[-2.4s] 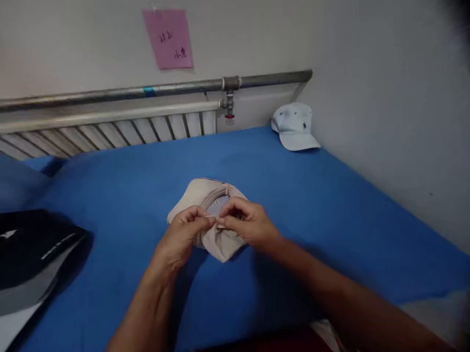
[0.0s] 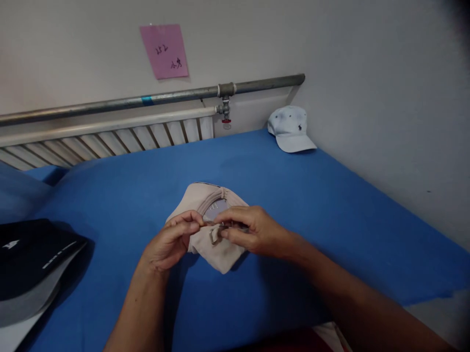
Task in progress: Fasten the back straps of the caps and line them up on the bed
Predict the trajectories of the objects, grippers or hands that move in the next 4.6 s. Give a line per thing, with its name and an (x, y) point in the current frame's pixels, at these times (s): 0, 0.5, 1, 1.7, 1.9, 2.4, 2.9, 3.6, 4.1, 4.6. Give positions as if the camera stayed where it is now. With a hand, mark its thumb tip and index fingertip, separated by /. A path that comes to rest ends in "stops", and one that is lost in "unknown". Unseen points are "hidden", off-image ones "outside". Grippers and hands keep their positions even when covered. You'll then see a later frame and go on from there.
left hand: (202, 226)/(202, 225) (213, 231)/(209, 223) (212, 228)/(210, 223) (221, 232)/(214, 227) (218, 230)/(210, 227) (211, 225)/(210, 217) (219, 238)/(222, 237) (214, 234)/(208, 248) unknown
right hand: (223, 231)/(212, 227) (223, 243)/(227, 241) (224, 236)/(225, 238) (227, 236)/(221, 234) (227, 233)/(219, 229) (228, 241)/(222, 236) (229, 243)/(232, 240) (228, 235)/(231, 231) (224, 238)/(225, 226) (233, 243)/(229, 234)

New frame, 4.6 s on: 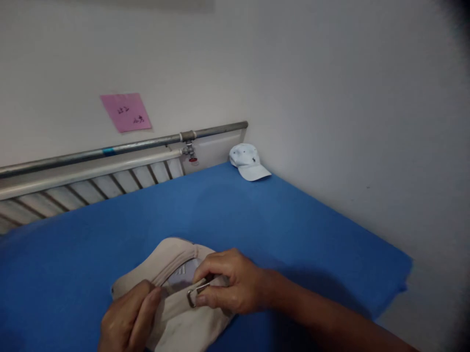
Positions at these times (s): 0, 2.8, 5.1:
beige baseball cap: (176, 291) outside hidden

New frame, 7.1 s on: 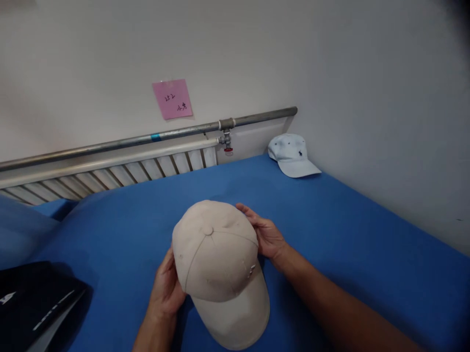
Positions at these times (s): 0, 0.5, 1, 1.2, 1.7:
beige baseball cap: (219, 266) (216, 278) (219, 270) stops
right hand: (245, 220)/(238, 206) (238, 225)/(232, 214) (241, 219)/(237, 208) (246, 214)/(243, 206) (242, 217)/(239, 208)

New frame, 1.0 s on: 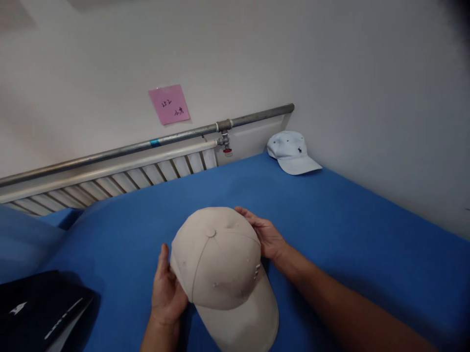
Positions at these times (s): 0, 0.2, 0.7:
left hand: (171, 247)/(187, 241) (175, 249)/(184, 238) (180, 255)/(179, 246)

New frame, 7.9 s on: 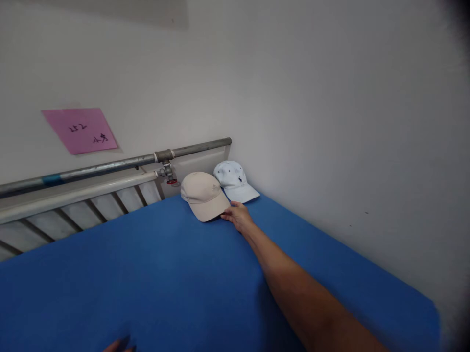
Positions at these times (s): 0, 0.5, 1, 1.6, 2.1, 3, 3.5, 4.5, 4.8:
right hand: (224, 208)/(228, 200) (229, 205)/(230, 202) (226, 225)/(226, 218) (168, 325)/(167, 312) (170, 320)/(168, 315) (187, 329)/(184, 321) (188, 329)/(184, 329) unknown

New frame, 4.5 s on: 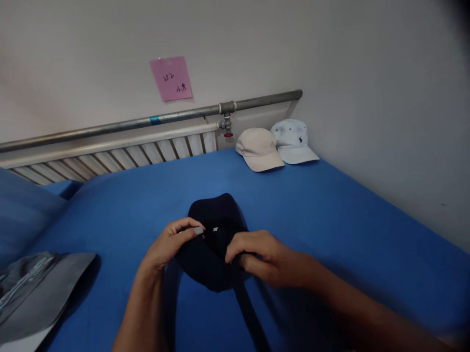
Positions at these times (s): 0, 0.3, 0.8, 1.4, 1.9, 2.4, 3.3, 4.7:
left hand: (200, 230)/(202, 229) (203, 231)/(203, 231) (201, 228)/(200, 226) (193, 222)/(191, 220) (197, 222)/(194, 220) (197, 223)/(196, 222) (200, 225)/(198, 224) (205, 226)/(201, 224)
right hand: (244, 257)/(232, 268) (246, 252)/(245, 255) (235, 205)/(229, 209) (210, 222)/(211, 222) (211, 223)/(212, 223) (212, 223)/(213, 224) (210, 228)/(212, 228) (213, 228)/(212, 226)

